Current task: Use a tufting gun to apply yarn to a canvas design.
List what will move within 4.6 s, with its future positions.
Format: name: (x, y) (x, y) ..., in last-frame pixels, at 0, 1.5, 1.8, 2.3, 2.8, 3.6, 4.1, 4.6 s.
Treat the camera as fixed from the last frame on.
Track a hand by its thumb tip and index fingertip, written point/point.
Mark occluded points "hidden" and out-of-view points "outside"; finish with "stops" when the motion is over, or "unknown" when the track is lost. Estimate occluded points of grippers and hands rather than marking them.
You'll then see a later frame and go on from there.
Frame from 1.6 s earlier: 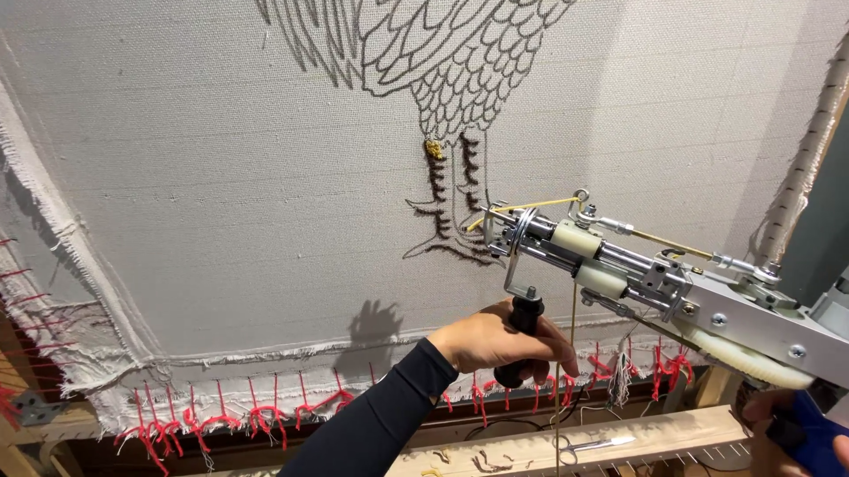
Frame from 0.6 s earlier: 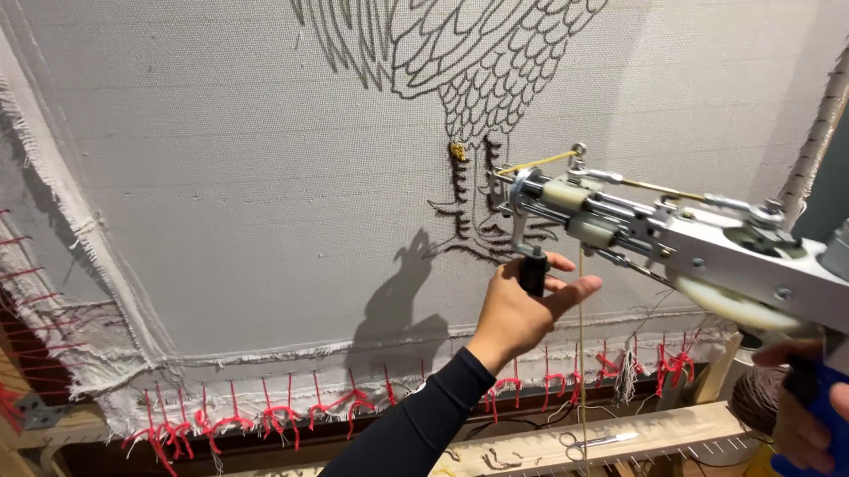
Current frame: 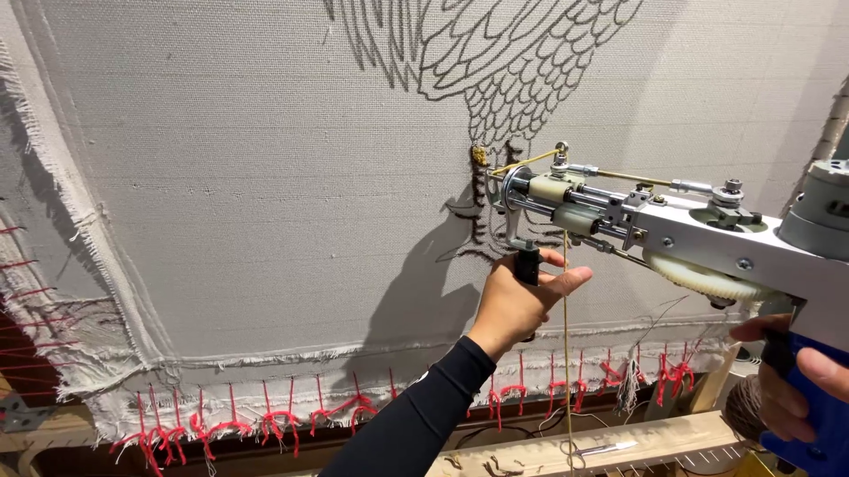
silver and blue tufting gun: (683, 241) (646, 234) (649, 226) (681, 226) (696, 239) (696, 234) (684, 231) (659, 221)
left hand: (585, 274)/(561, 270) (551, 245)/(543, 256) (554, 241)/(546, 250) (566, 265)/(588, 249) (571, 279)/(598, 255) (577, 275)/(592, 282) (577, 281)/(581, 292) (562, 247)/(569, 255)
right hand: (798, 350)/(732, 329) (687, 334)/(675, 340) (690, 326)/(676, 336) (789, 350)/(724, 333) (821, 366)/(742, 347) (817, 354)/(738, 332) (801, 344)/(737, 329) (732, 327)/(687, 318)

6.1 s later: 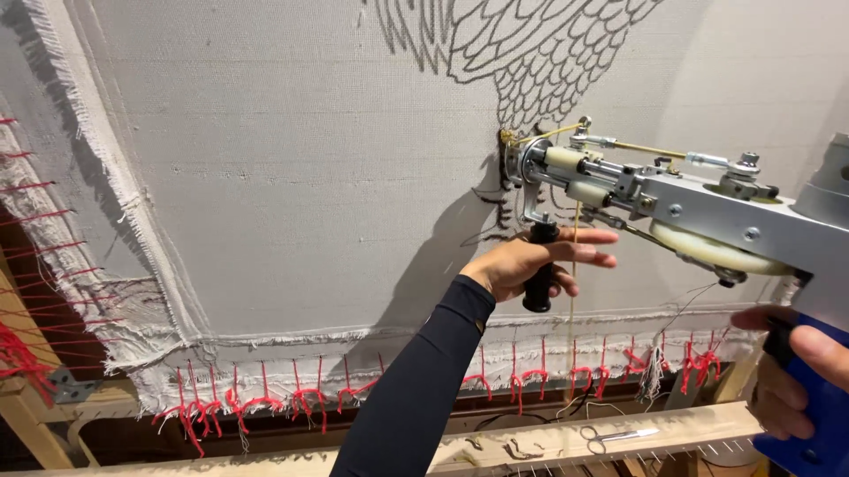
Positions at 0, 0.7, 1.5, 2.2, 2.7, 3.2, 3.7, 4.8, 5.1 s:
silver and blue tufting gun: (703, 212) (742, 221) (718, 218) (681, 223) (690, 210) (719, 211) (745, 210) (704, 212) (704, 209)
left hand: (590, 253)/(613, 240) (616, 248)/(636, 253) (603, 249)/(621, 257) (578, 224)/(586, 234) (569, 220)/(583, 219) (582, 236)/(605, 231) (611, 246)/(620, 259) (590, 227)/(602, 234) (583, 224)/(597, 228)
right hand: (801, 338)/(742, 331) outside/(779, 334) (820, 334)/(758, 328) (723, 330)/(711, 331) (737, 313)/(713, 334) (803, 328)/(742, 321) outside/(777, 324) (764, 319)/(729, 320) (755, 312)/(726, 330)

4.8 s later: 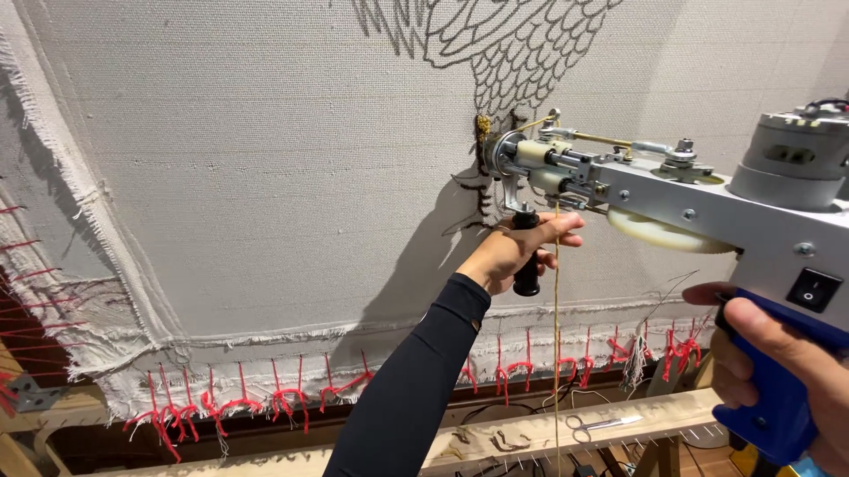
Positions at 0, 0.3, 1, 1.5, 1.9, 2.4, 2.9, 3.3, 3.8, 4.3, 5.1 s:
silver and blue tufting gun: (679, 203) (680, 200) (689, 189) (731, 216) (711, 250) (570, 305) (542, 325) (519, 363) (506, 354) (499, 346) (499, 346)
left hand: (569, 220)/(582, 227) (563, 217)/(577, 220) (567, 218)/(581, 213) (591, 249)/(610, 258) (560, 301)/(590, 272) (434, 321)/(445, 329) (401, 331)/(428, 350) (393, 349)/(398, 348) (390, 347)/(399, 349) (387, 343)/(403, 351) (388, 343)/(408, 359)
right hand: (738, 307)/(705, 308) (728, 300)/(702, 318) (754, 298)/(704, 310) (823, 342)/(755, 340) (814, 349)/(758, 363) (655, 166)/(621, 163) (491, 173)/(500, 148) (488, 161)/(499, 159) (502, 171)/(514, 171) (487, 166)/(500, 162) (505, 166)/(504, 158)

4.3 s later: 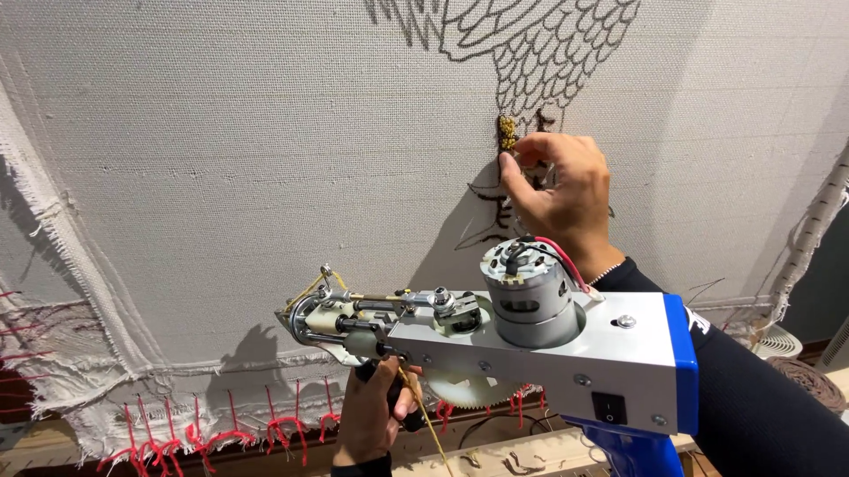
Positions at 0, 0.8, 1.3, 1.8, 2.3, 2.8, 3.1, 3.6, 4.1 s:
silver and blue tufting gun: (511, 355) (511, 355) (517, 353) (529, 350) (617, 303) (685, 307) (673, 309) (671, 310) (699, 322)
left hand: (389, 355)/(406, 363) (390, 356)/(412, 372) (394, 354)/(416, 372) (400, 353)/(418, 366) (461, 342)/(467, 337) (535, 362)/(536, 355) (531, 362)/(538, 367) (529, 373)/(532, 382) (564, 357)/(546, 347)
right hand: (506, 160)/(520, 157) (527, 161)/(525, 152) (520, 171)/(522, 138) (579, 211)/(573, 192) (688, 375)/(657, 365) (746, 347)/(675, 355) (744, 349)/(677, 352) (735, 350)/(669, 353) (766, 369)/(690, 368)

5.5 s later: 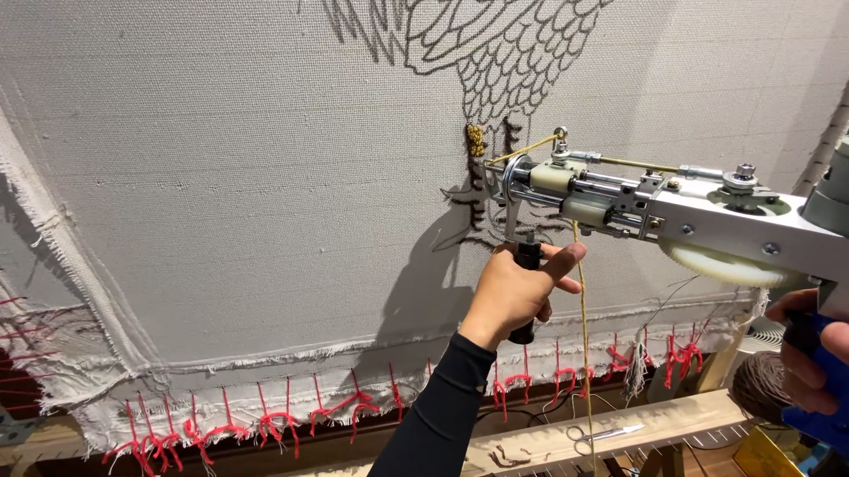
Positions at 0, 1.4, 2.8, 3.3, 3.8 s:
silver and blue tufting gun: (710, 228) (653, 240) (723, 207) (692, 214) (679, 207)
left hand: (583, 249)/(574, 266) (544, 219)/(550, 236) (578, 256)/(597, 255) (578, 270)/(583, 275) (577, 248)/(582, 256)
right hand: (827, 324)/(773, 315) (707, 333)/(710, 315) (789, 336)/(772, 315) unknown

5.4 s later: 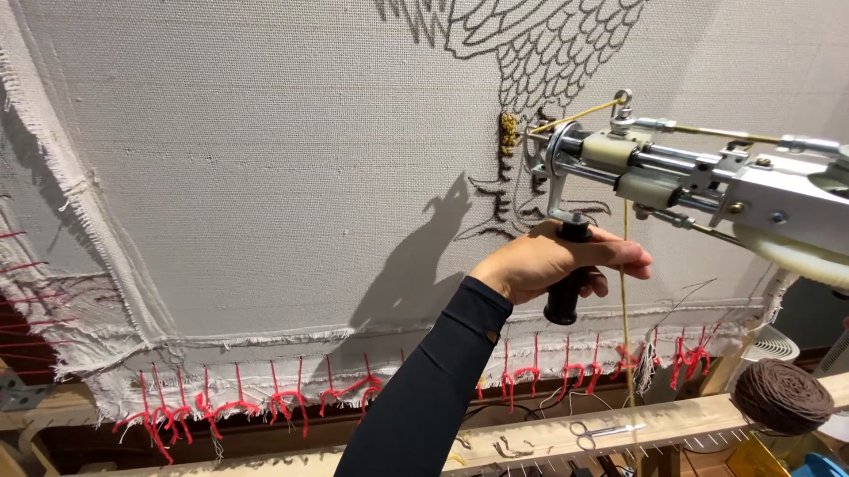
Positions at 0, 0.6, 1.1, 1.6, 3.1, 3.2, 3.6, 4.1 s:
silver and blue tufting gun: (772, 205) (751, 212) (719, 201) (708, 201) (755, 216) (741, 215) (732, 209) (736, 210)
left hand: (626, 248)/(642, 262) (619, 256)/(635, 267) (606, 219)/(613, 230) (591, 212)/(604, 220) (615, 250)/(631, 251) (620, 248)/(623, 258) (613, 240)/(620, 249) (614, 238)/(623, 249)

